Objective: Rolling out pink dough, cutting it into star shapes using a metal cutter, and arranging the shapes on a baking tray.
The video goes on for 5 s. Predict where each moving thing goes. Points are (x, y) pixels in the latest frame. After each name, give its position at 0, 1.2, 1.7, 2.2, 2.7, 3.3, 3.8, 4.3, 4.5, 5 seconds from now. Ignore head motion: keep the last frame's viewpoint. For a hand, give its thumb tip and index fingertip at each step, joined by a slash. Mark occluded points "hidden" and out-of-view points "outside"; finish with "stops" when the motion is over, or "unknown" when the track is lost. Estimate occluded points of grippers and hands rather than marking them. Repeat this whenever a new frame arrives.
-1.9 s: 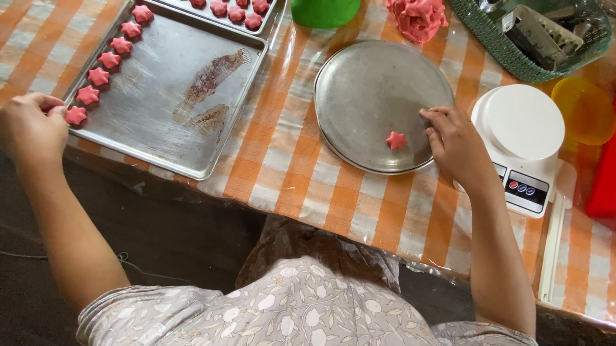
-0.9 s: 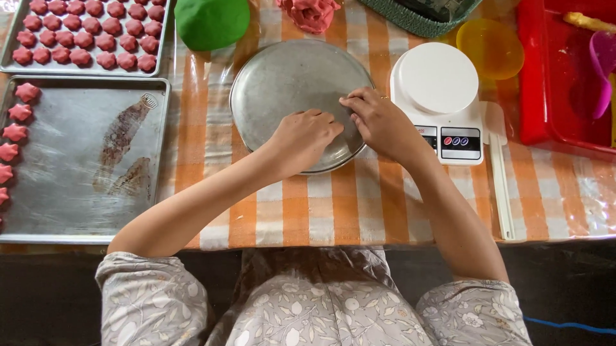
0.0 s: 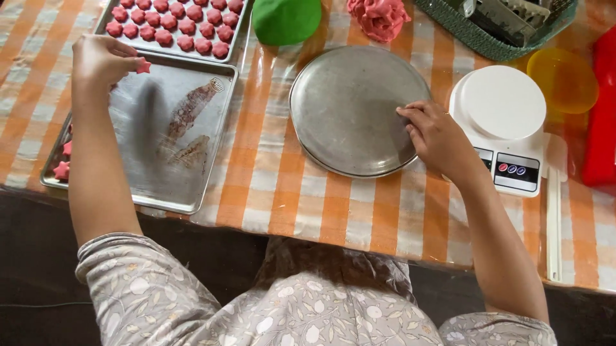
large pink dough lump: (378, 16) (378, 16) (367, 5) (379, 2) (377, 5) outside (387, 21) (379, 10) (380, 11) (383, 14)
white plastic spatula: (554, 202) (554, 202) (554, 202) (554, 202) (554, 202) (554, 202) (554, 202) (541, 202) (564, 194) (424, 30)
left hand: (151, 62)/(137, 56) (139, 45)/(142, 41) (409, 43)/(401, 5) outside (363, 2)/outside outside (385, 39)/(378, 0) (371, 49)/outside (372, 42)/outside (375, 52)/(367, 7)
right hand: (410, 127)/(399, 111) (408, 127)/(398, 111) (406, 127)/(395, 114) (409, 132)/(396, 120) (410, 135)/(395, 118) (411, 131)/(399, 110) (579, 178)/(575, 162) (544, 221)/(554, 206) (563, 218)/(580, 202) (433, 67)/(434, 50)

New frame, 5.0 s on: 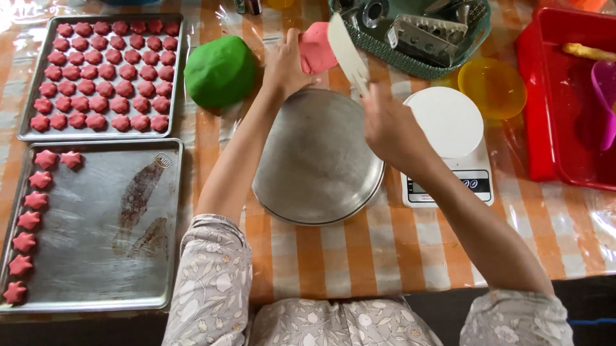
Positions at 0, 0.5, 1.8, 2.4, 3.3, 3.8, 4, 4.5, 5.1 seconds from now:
large pink dough lump: (318, 47) (330, 47) (328, 42) (328, 32) (318, 51) stops
small pink dough portion: hidden hidden hidden (308, 59) (274, 37) (452, 115) (443, 119) stops
white plastic spatula: (356, 69) (323, 58) (304, 53) (308, 50) (331, 72) (557, 169) (583, 153) (539, 173) (520, 217)
left hand: (319, 81)/(301, 43) (308, 60)/(301, 55) (311, 71)/(297, 56) (304, 62)/(296, 56) (287, 25)/(272, 36) (455, 129)/(456, 97) (456, 115)/(446, 72) (291, 50)/(291, 58) (263, 48)/(265, 53)
right hand: (372, 104)/(370, 85) (338, 85)/(340, 92) (331, 86)/(325, 77) (340, 82)/(330, 81) (328, 53)/(325, 63) (606, 42)/(577, 61) (596, 77)/(576, 89) (522, 159)/(550, 143) (513, 153)/(526, 143)

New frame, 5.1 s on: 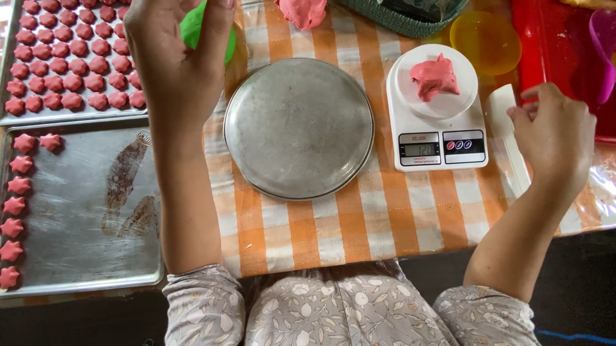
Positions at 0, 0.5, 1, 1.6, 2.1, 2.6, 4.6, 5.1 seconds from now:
small pink dough portion: (434, 78) (430, 78) (371, 94) (342, 73) (355, 110) (557, 94) (436, 71) (351, 116)
left hand: outside outside (382, 119)/(396, 46) (324, 96)/(341, 32) (351, 126)/(327, 127) (384, 74)/(383, 37) unknown
right hand: (509, 110)/(523, 99) (429, 104)/(420, 59) (395, 55)/(379, 53) (325, 104)/(349, 39) (373, 103)/(360, 103) (612, 96)/(560, 103) (420, 99)/(432, 56) (354, 162)/(385, 23)

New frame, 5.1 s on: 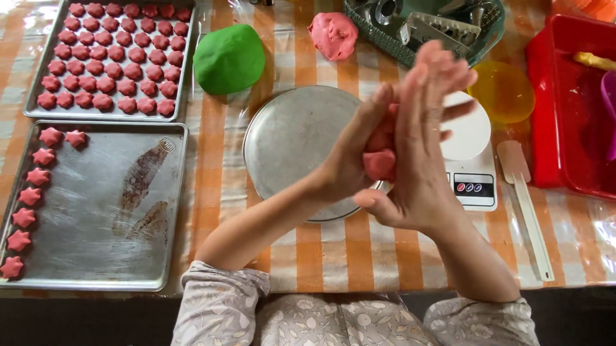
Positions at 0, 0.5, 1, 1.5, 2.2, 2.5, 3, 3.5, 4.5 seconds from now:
small pink dough portion: (382, 146) (399, 150) (365, 138) (390, 166) (382, 148) (381, 168) (333, 134) (330, 130) (325, 125)
left hand: (397, 93)/(446, 63) (391, 126)/(415, 120) (366, 71)/(430, 48) (397, 126)/(414, 142) (360, 77)/(410, 41) (387, 92)/(436, 99) (277, 53)/(280, 17) (283, 136)/(276, 103) (283, 130)/(280, 103)
right hand: (380, 189)/(427, 68) (430, 141)/(420, 84) (369, 160)/(405, 70) (452, 194)/(471, 94) (373, 166)/(384, 90) (408, 149)/(454, 83) (320, 113)/(305, 97) (280, 137)/(275, 114) (303, 77)/(313, 54)

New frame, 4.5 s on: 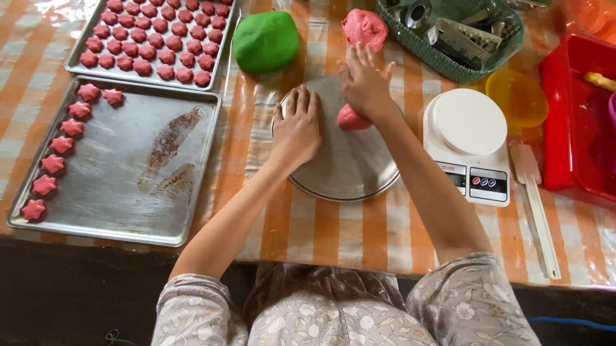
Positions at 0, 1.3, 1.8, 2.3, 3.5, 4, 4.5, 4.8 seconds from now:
left hand: (315, 117)/(313, 92) (316, 121)/(313, 94) (312, 121)/(312, 92) (314, 124)/(314, 96) (312, 119)/(311, 94) (313, 120)/(311, 94) (311, 121)/(312, 94) (311, 129)/(312, 97)
right hand: (340, 68)/(349, 50) (309, 111)/(314, 74) (314, 90)/(321, 57) (348, 87)/(346, 66) (330, 91)/(333, 69) (357, 93)/(358, 68) (349, 94)/(356, 78) (322, 133)/(317, 104)

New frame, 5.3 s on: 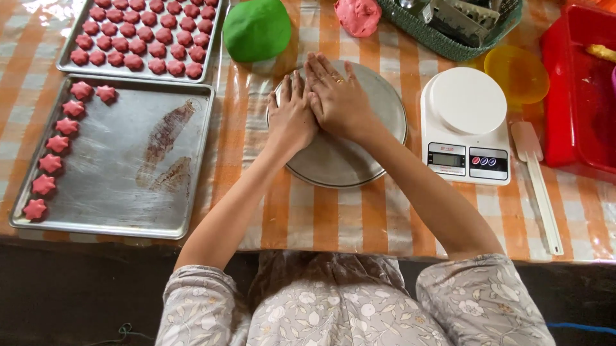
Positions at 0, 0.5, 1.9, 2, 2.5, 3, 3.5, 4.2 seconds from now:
small pink dough portion: hidden hidden (343, 111) (343, 111) (343, 111) (341, 103) (341, 87) (343, 98)
steel rolling pin: hidden hidden outside outside (348, 111) (345, 98) (347, 88) (351, 90)
round metal plate: (337, 124) (337, 124) (337, 124) (337, 124) (337, 124) (340, 117) (341, 100) (340, 107)
left hand: (313, 107)/(310, 81) (311, 107)/(308, 78) (309, 100)/(307, 78) (300, 94)/(300, 71) (334, 107)/(322, 83) (320, 80)/(309, 51) (321, 65)/(310, 51) (308, 101)/(317, 85)
right hand: (315, 93)/(310, 60) (304, 83)/(308, 54) (607, 84)/(599, 95) (606, 60)/(593, 81) (357, 125)/(377, 112) (365, 70)/(376, 50) (368, 70)/(371, 58) (388, 98)/(387, 83)

